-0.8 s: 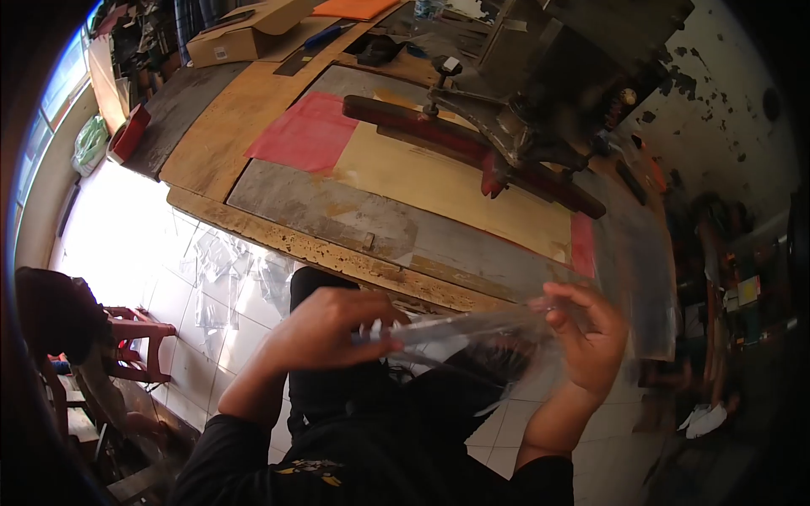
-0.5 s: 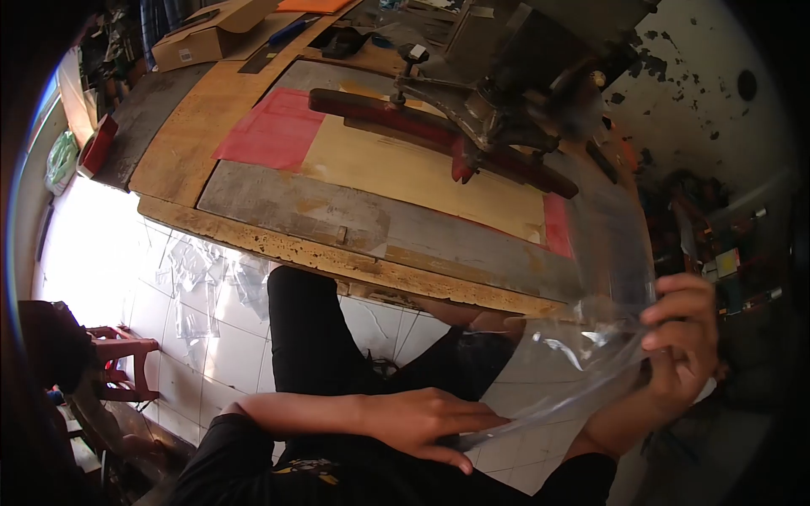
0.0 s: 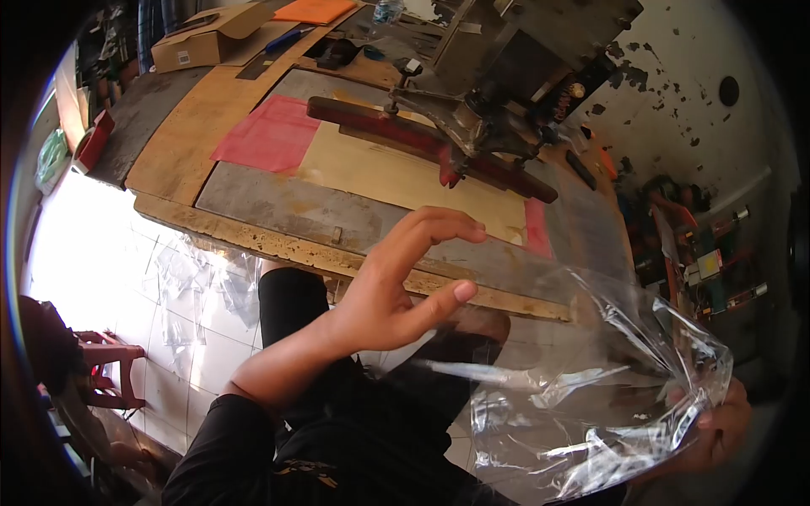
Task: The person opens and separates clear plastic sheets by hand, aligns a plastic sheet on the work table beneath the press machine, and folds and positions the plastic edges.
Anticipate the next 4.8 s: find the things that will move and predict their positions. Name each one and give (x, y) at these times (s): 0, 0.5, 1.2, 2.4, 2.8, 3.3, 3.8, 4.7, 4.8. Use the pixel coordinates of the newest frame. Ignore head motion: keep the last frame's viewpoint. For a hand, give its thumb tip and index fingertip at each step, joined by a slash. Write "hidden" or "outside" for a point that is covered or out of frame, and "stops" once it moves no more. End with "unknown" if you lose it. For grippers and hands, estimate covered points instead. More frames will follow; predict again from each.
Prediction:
clear plastic sheet: (576, 379) (582, 318) (548, 348) (431, 363) (420, 362) (452, 344) (475, 349) (429, 287) (431, 283)
left hand: (470, 290)/(476, 235) (460, 275)/(482, 265) (453, 323)/(461, 357) (477, 353)/(487, 343) (459, 343)/(464, 324) (387, 319)/(358, 253) (381, 297)/(373, 276) (374, 182)/(373, 179) (374, 182)/(373, 175)
right hand: (709, 420)/(706, 412) (693, 322)/(716, 308) (658, 347)/(689, 321) (483, 349)/(497, 320) (477, 333)/(485, 317) (541, 320)/(544, 315) (581, 324)/(580, 324) (508, 223)/(507, 222) (511, 224)/(510, 221)

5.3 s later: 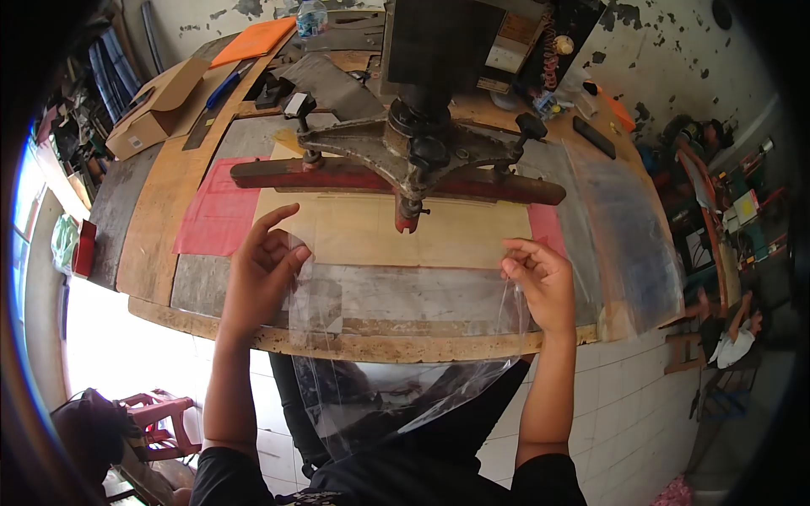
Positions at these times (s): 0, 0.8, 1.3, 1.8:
clear plastic sheet: (402, 335) (404, 360) (407, 381) (412, 391)
left hand: (307, 251)/(301, 218) (296, 299)/(295, 273) (289, 329)/(289, 296) (296, 354)/(294, 313)
right hand: (505, 262)/(505, 249) (544, 292)/(543, 286) (556, 312)/(551, 305) (561, 321)/(561, 318)

